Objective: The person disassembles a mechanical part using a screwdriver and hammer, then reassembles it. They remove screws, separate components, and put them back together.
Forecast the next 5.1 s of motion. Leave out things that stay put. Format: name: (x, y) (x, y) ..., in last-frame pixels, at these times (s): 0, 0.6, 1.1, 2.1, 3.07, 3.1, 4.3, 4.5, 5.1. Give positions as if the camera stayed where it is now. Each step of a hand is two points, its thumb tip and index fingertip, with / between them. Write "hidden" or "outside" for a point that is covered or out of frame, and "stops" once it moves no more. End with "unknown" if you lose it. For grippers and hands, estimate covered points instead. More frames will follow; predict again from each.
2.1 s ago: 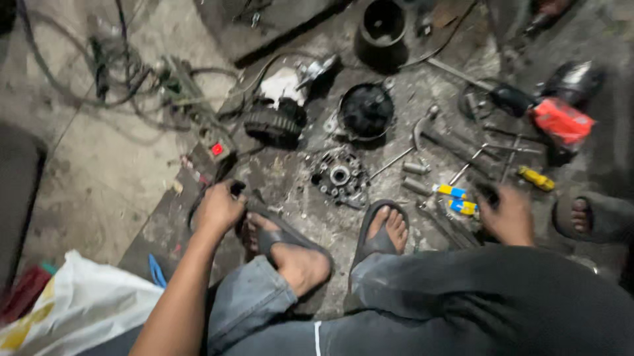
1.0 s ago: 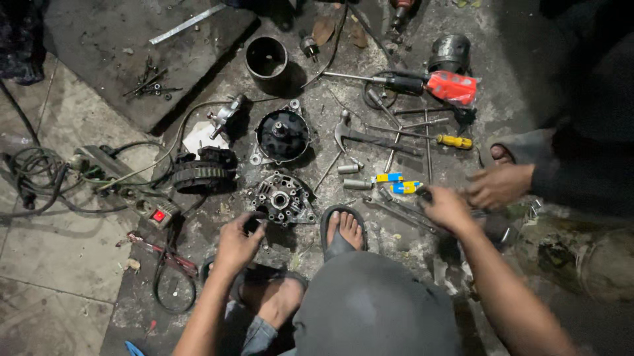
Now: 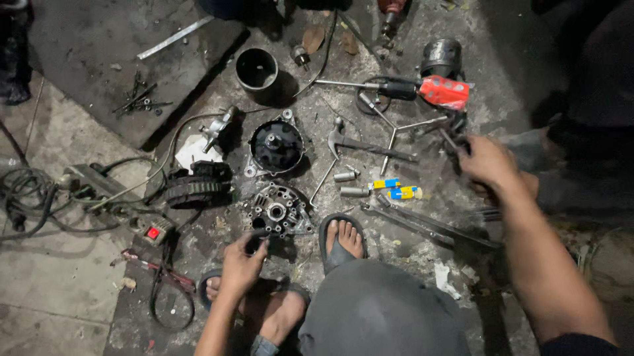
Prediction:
silver alternator end housing: (276, 211) (276, 211) (276, 211) (276, 211) (276, 211) (276, 211) (276, 211) (276, 211) (264, 204)
claw hammer: (367, 147) (367, 147) (367, 147) (351, 133) hidden hidden (362, 184) (359, 195) (359, 195)
T-handle socket wrench: (455, 145) (333, 165) (206, 193) (240, 183) (257, 163) (258, 161) (215, 265) stops
left hand: (266, 242)/(264, 232) (315, 184)/(298, 153) (236, 175)/(249, 178) (271, 168)/(271, 173) (282, 154)/(281, 158) (282, 154)/(281, 157) (232, 252)/(227, 260) (229, 259)/(225, 268) (231, 255)/(227, 266)
right hand: (459, 154)/(462, 147) (349, 162)/(335, 145) (364, 158)/(357, 142) (364, 139)/(370, 126) (322, 113)/(310, 89) (322, 117)/(310, 94) (357, 182)/(357, 172) (322, 210)/(323, 202) (316, 192)/(318, 197)

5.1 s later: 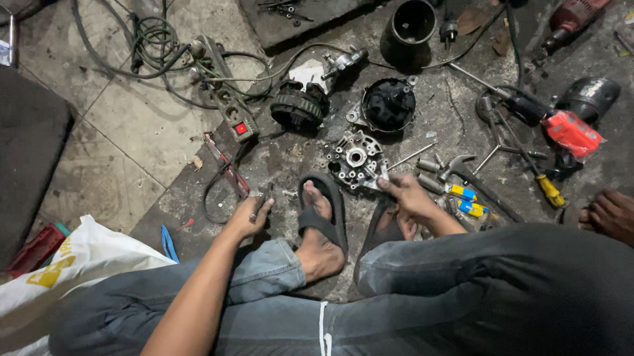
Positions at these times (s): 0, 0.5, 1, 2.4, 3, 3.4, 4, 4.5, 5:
silver alternator end housing: (357, 159) (426, 178) (430, 165) (322, 172) (298, 202) (279, 219) (405, 248) hidden (328, 230)
T-handle socket wrench: (261, 204) (258, 199) (229, 190) stops
left hand: (275, 198)/(265, 207) (273, 195)/(257, 201) (237, 176)/(239, 199) (288, 180)/(333, 157) (279, 185)/(342, 164) (289, 184)/(355, 172) (296, 187)/(364, 183) (334, 204)/(401, 228) (342, 188)/(410, 213)
right hand: (380, 181)/(377, 186) (432, 175)/(450, 172) (455, 161)/(471, 158) (358, 119)/(360, 110) (352, 141)/(361, 117) (356, 120)/(356, 105) (385, 160)/(341, 136) (404, 176)/(367, 163) (399, 174)/(370, 156)

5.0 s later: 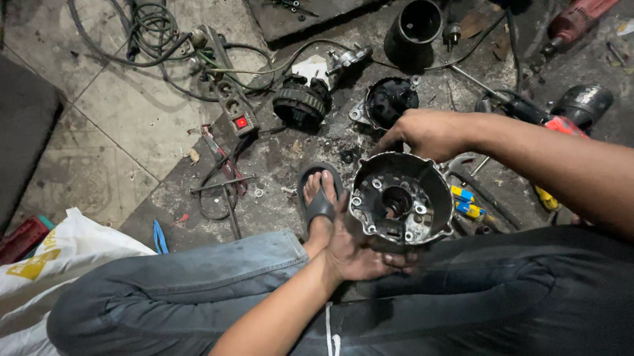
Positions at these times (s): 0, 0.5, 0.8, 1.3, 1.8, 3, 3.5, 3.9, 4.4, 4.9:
silver alternator end housing: (399, 200) (400, 195) (395, 194) (395, 43) (423, 75) (383, 117) (385, 120) (387, 118) (390, 112) (392, 111)
claw hammer: (482, 190) (482, 190) (482, 190) (482, 190) (482, 190) (482, 190) (482, 190) (482, 190) (467, 201) (487, 152)
left hand: (342, 186)/(411, 213) (341, 181)/(416, 213) (336, 179)/(417, 205) (348, 65)/(394, 107) (342, 151)/(349, 172) (374, 135)/(347, 96) (389, 158)/(364, 85) (386, 158)/(369, 81) (385, 151)/(353, 89) (386, 150)/(380, 74)
right hand: (400, 174)/(371, 155) (405, 171)/(380, 153) (407, 174)/(383, 152) (465, 79)/(450, 63) (464, 89)/(459, 113) (406, 142)/(407, 160) (400, 148)/(406, 172) (405, 148)/(407, 163) (469, 225)/(484, 206) (486, 189)/(494, 167)

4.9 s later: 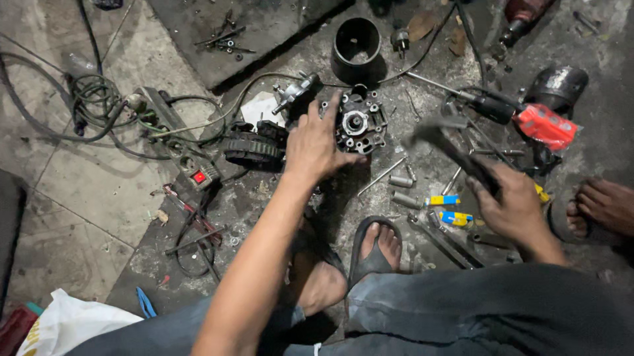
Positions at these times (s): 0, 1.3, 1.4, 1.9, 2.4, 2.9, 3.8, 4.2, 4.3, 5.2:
claw hammer: (458, 155) (399, 107) (393, 121) (419, 120) (407, 124) (402, 123) (444, 169) (454, 197) (452, 195) (402, 171)
right hand: (470, 185)/(474, 160) (434, 153)/(421, 114) (436, 159)/(423, 118) (445, 164)/(435, 128) (438, 166)/(429, 127) (435, 164)/(424, 128) (450, 191)/(455, 174) (454, 221)/(462, 209) (452, 219)/(460, 204) (398, 183)/(388, 177)

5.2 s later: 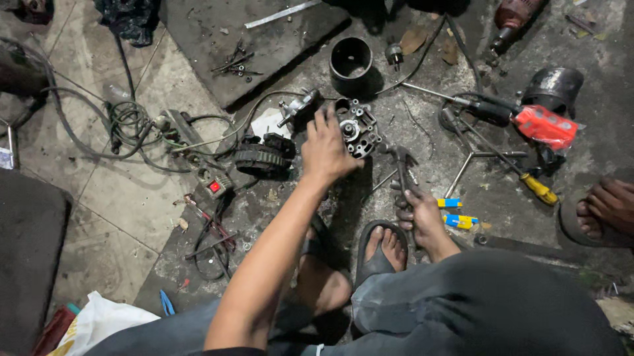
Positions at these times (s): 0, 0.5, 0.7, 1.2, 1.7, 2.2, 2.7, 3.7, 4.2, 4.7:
silver alternator end housing: (353, 130) (348, 130) (336, 127) (329, 137) (330, 137) (330, 141) (319, 149) (316, 161) (313, 167) (316, 170)
claw hammer: (403, 176) (402, 174) (404, 164) (402, 168) (392, 170) (399, 167) (408, 167) (400, 176) (383, 183) (380, 199)
left hand: (361, 166)/(328, 104) (366, 161)/(316, 110) (358, 158)/(308, 113) (353, 162)/(295, 129) (354, 162)/(298, 127) (351, 169)/(296, 132) (348, 169)/(294, 142) (339, 185)/(285, 154) (336, 186)/(283, 162) (337, 187)/(283, 164)
right hand: (406, 191)/(396, 185) (403, 180)/(397, 183) (400, 179)/(396, 181) (400, 178)/(398, 185) (397, 184)/(394, 184) (398, 179)/(394, 180) (398, 184)/(393, 183) (395, 195)/(393, 196) (390, 198)/(391, 200) (391, 197)/(388, 194)

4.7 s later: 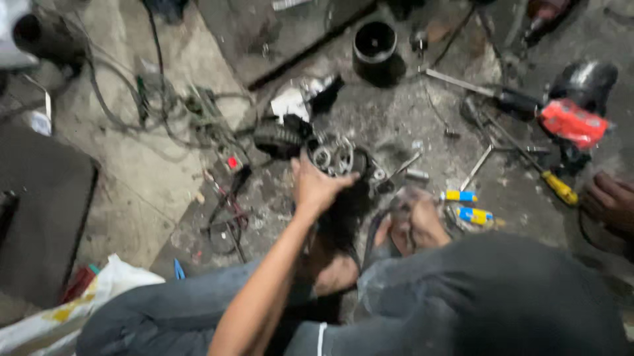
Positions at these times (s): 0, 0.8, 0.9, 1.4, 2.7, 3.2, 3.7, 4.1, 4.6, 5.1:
silver alternator end housing: (332, 158) (335, 158) (339, 161) (371, 184) (344, 175) (337, 176) (327, 170) (354, 167) (288, 195) (386, 106)
claw hammer: (394, 193) (404, 170) (405, 169) (402, 178) (414, 174) (405, 168) (419, 166) (446, 176) (469, 171) (454, 187)
black alternator rotor assembly: (358, 168) (358, 184) hidden hidden (369, 186) (365, 188) (358, 181) stops
left hand: (352, 176)/(300, 151) (345, 168)/(294, 151) (346, 172)/(302, 157) (354, 191)/(371, 153) (370, 192)/(310, 142) (359, 195)/(301, 149) (357, 187)/(299, 141) (373, 186)/(316, 126) (254, 192)/(277, 176) (366, 117)/(343, 81)
right hand: (406, 192)/(403, 189) (405, 191)/(403, 189) (407, 192)/(405, 187) (407, 194)/(402, 191) (414, 188)/(406, 184) (408, 189)/(402, 183) (414, 181)/(406, 180) (440, 189)/(443, 180) (451, 184)/(464, 152) (423, 157)/(411, 48)

